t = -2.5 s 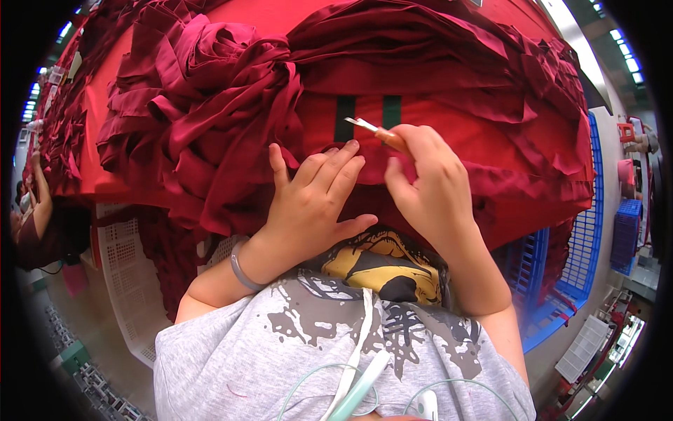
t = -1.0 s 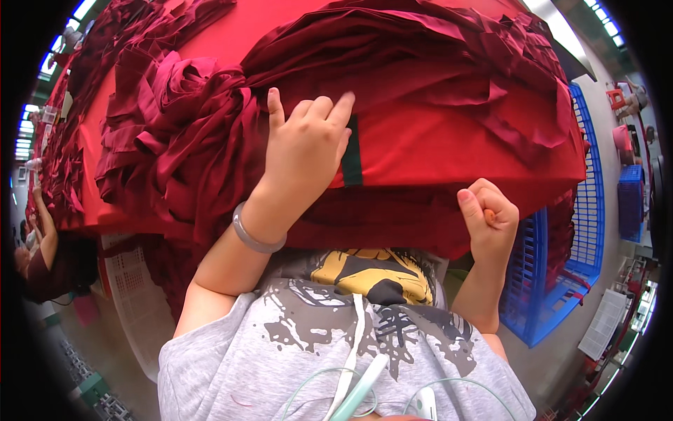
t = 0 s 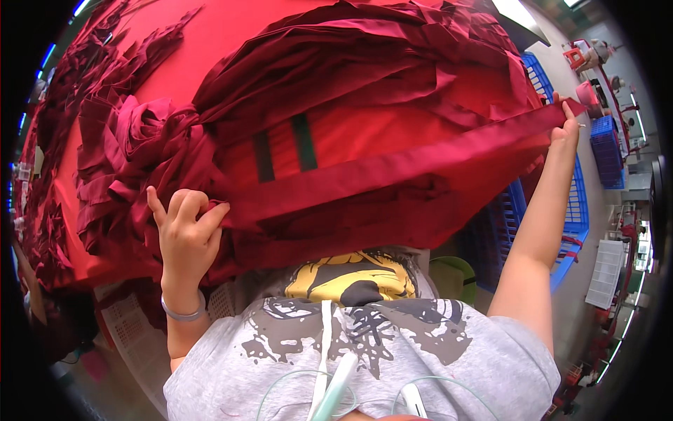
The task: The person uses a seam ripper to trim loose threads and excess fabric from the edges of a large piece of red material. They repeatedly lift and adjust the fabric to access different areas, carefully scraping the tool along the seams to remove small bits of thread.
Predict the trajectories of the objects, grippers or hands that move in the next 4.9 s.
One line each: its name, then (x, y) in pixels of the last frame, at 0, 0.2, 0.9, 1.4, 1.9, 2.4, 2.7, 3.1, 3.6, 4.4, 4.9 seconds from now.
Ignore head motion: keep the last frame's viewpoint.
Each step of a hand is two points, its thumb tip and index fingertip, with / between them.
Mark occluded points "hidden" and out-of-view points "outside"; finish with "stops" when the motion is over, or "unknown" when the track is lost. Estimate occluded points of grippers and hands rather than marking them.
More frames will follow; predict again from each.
seam ripper with orange handle: hidden hidden (444, 127) (323, 191) (314, 191) (316, 155) (313, 192) (310, 181) (292, 172) (321, 129) (443, 155)
dark red fabric strip: (368, 173) (385, 166) (355, 172) (349, 174) (344, 175) (361, 172) (345, 176) (347, 176) (389, 165) (318, 173) (307, 211)
left hand: (215, 217)/(225, 208) (232, 215)/(239, 202) (292, 233)/(292, 192) (311, 228)/(307, 187) (311, 230)/(296, 185) (306, 229)/(295, 189) (306, 230)/(301, 192) (304, 230)/(303, 192) (304, 228)/(303, 192) (291, 215)/(299, 189) (187, 256)/(196, 247)
right hand: (562, 99)/(561, 94) (560, 112)/(561, 120) (431, 138)/(451, 116) (343, 221)/(331, 194) (330, 223)/(317, 192) (323, 191)/(320, 159) (330, 220)/(317, 191) (326, 210)/(315, 184) (309, 173)/(302, 162) (319, 141)/(321, 140) (408, 146)/(440, 169)

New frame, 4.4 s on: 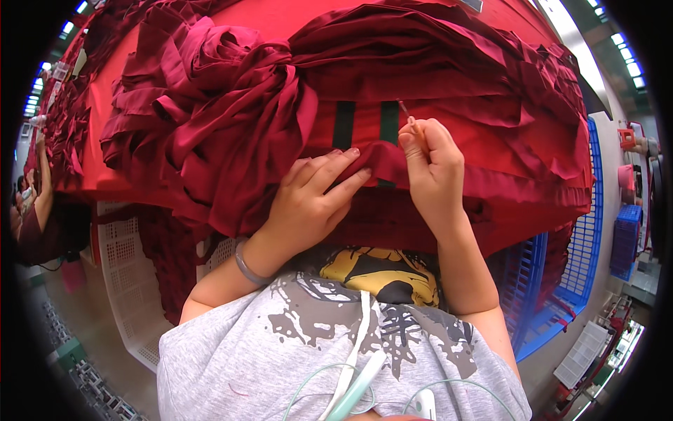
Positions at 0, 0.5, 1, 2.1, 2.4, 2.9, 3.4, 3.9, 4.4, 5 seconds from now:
seam ripper with orange handle: (410, 120) (507, 188) (510, 206) (602, 249) (611, 255) (570, 176) (531, 184) (523, 179) (496, 155) (461, 199)
dark red fabric strip: (387, 161) (367, 195) hidden hidden hidden hidden hidden hidden hidden hidden
dark red fabric strip: hidden hidden hidden (454, 196) (428, 192) (457, 210) (473, 188) (470, 176) (460, 169) (432, 171)
left hand: (344, 194)/(364, 171) (222, 203)/(236, 195) (378, 110)/(379, 102) (171, 150)/(172, 150) (208, 139)/(204, 138) (352, 170)/(359, 122) (475, 191)/(477, 180) (473, 189)/(478, 189) (456, 170)/(462, 165) (424, 164)/(433, 163)
right hand: (404, 132)/(405, 131) (480, 168)/(500, 199) (487, 180)/(481, 190) (611, 253)/(611, 237) (607, 233)/(604, 234) (542, 163)/(544, 144) (505, 164)/(484, 166) (493, 151)/(478, 168) (473, 129)/(466, 151) (458, 212)/(462, 197)

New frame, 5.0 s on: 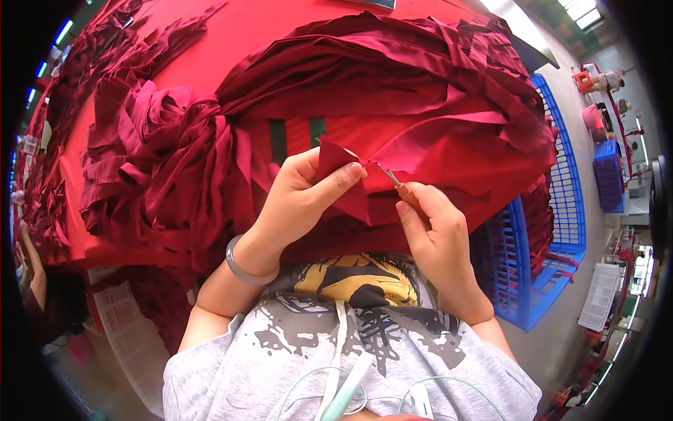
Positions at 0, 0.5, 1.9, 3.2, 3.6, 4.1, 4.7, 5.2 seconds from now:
seam ripper with orange handle: (404, 192) (392, 195) hidden (615, 164) (590, 174) (578, 174) (532, 158) (384, 131)
dark red fabric strip: (363, 174) (365, 179) (388, 179) (421, 196) (394, 204) (390, 188) (397, 171) (357, 179)
left hand: (353, 169)/(363, 167) (359, 179)/(368, 176) (377, 211)/(370, 214) (305, 192)/(300, 166) (267, 209)/(269, 190) (266, 202)/(264, 196) (253, 200)/(267, 189) (300, 221)/(308, 189)
right hand: (404, 204)/(404, 189) (388, 207)/(390, 187) (432, 221)/(435, 203) (596, 149)/(592, 150) (586, 164)/(586, 171) (566, 158)/(568, 163) (537, 145)/(540, 142) (398, 166)/(396, 130)

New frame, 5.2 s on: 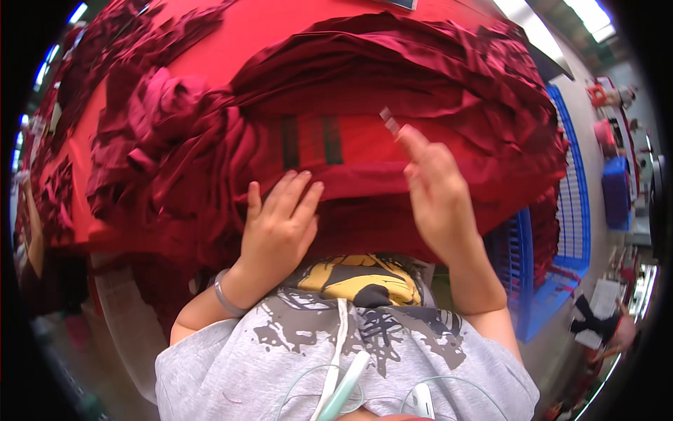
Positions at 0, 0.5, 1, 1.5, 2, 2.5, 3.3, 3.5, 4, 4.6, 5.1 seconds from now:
seam ripper with orange handle: (397, 133) (345, 195) (351, 192) (337, 205) (334, 193) (345, 206) (343, 203) (339, 195) (350, 170) (382, 115) (411, 145)
dark red fabric strip: (368, 179) (388, 179) (390, 177) (384, 177) (383, 179) (382, 179) (383, 179) (385, 178) (401, 178) (357, 193) hidden
left hand: (309, 218)/(318, 187) (326, 221)/(329, 184) (327, 223)/(324, 185) (320, 223)/(318, 186) (316, 221)/(318, 185) (314, 219)/(325, 187) (313, 218)/(329, 187) (312, 219)/(329, 187) (311, 222)/(329, 188) (294, 222)/(301, 205) (133, 224)/(130, 209)
right hand: (410, 169)/(410, 132) (353, 218)/(348, 194) (350, 208)/(351, 184) (340, 216)/(337, 199) (344, 208)/(340, 188) (341, 226)/(342, 196) (346, 219)/(342, 194) (344, 213)/(343, 188) (353, 195)/(351, 166) (381, 127)/(378, 118) (422, 131)/(423, 119)

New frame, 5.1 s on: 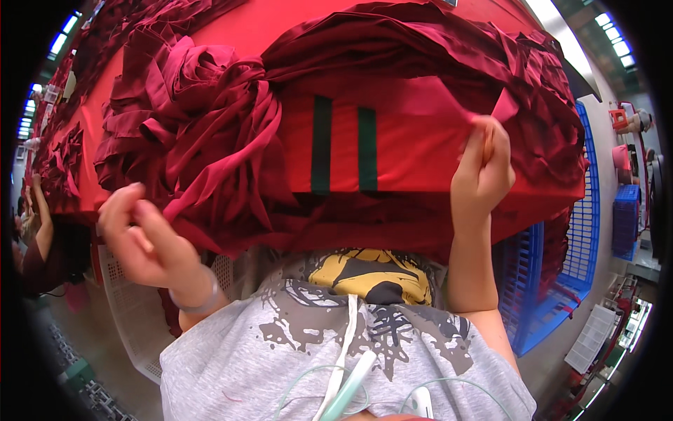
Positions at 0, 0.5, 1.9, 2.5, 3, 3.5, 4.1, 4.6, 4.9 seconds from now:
seam ripper with orange handle: (449, 145) (476, 188) hidden hidden (388, 161) (375, 157) (376, 146) (383, 139) (362, 169)
dark red fabric strip: (426, 97) (416, 195) (423, 170) (431, 168) (436, 168) (419, 167) (423, 165) (429, 168) (414, 167)
left hand: (141, 195)/(139, 179) (345, 267)/(333, 251) (300, 165)/(293, 164) (316, 164)/(314, 154) (327, 207)/(339, 171) (342, 212)/(355, 172) (346, 210)/(342, 166) (342, 207)/(344, 168) (340, 210)/(350, 172)
right hand: (462, 132)/(464, 120) (458, 180)/(465, 143) (574, 147)/(574, 164) (600, 198)/(601, 203) (405, 197)/(403, 158) (382, 187)/(383, 157) (376, 187)/(371, 159) (376, 180)/(375, 149) (371, 198)/(366, 170)

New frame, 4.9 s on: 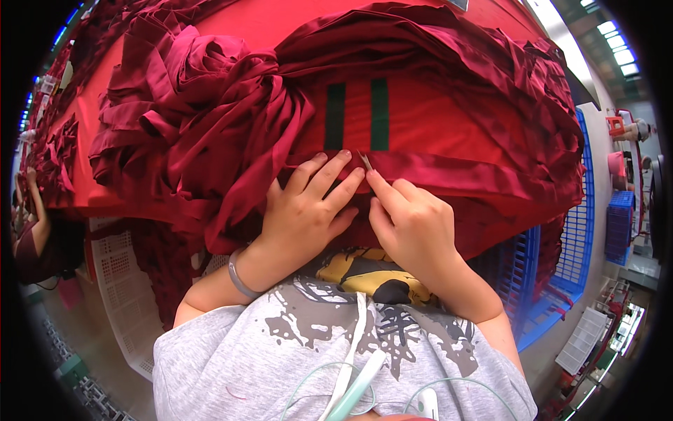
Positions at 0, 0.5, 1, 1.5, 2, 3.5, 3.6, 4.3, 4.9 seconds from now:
seam ripper with orange handle: (370, 171) (393, 142) (378, 115) (498, 124) (570, 274) (590, 194) (590, 195) (593, 204) (513, 132)
dark red fabric strip: (421, 169) (436, 172) (378, 169) hidden hidden hidden hidden hidden hidden
dark red fabric strip: hidden hidden hidden hidden (469, 143) (422, 181) stops
left hand: (346, 211)/(358, 173) (346, 212)/(360, 173) (342, 207)/(358, 174) (135, 161)/(136, 180) (383, 143)/(397, 110) (286, 149)/(295, 140) (286, 151)/(298, 141) (302, 163)/(312, 160) (323, 205)/(340, 174)
right hand: (378, 200)/(375, 172) (392, 182)/(393, 145) (391, 127)/(393, 121) (498, 129)/(500, 125) (587, 243)/(605, 235) (587, 191)/(587, 198) (580, 191)/(580, 202) (591, 187)/(586, 185) (502, 152)/(519, 128)

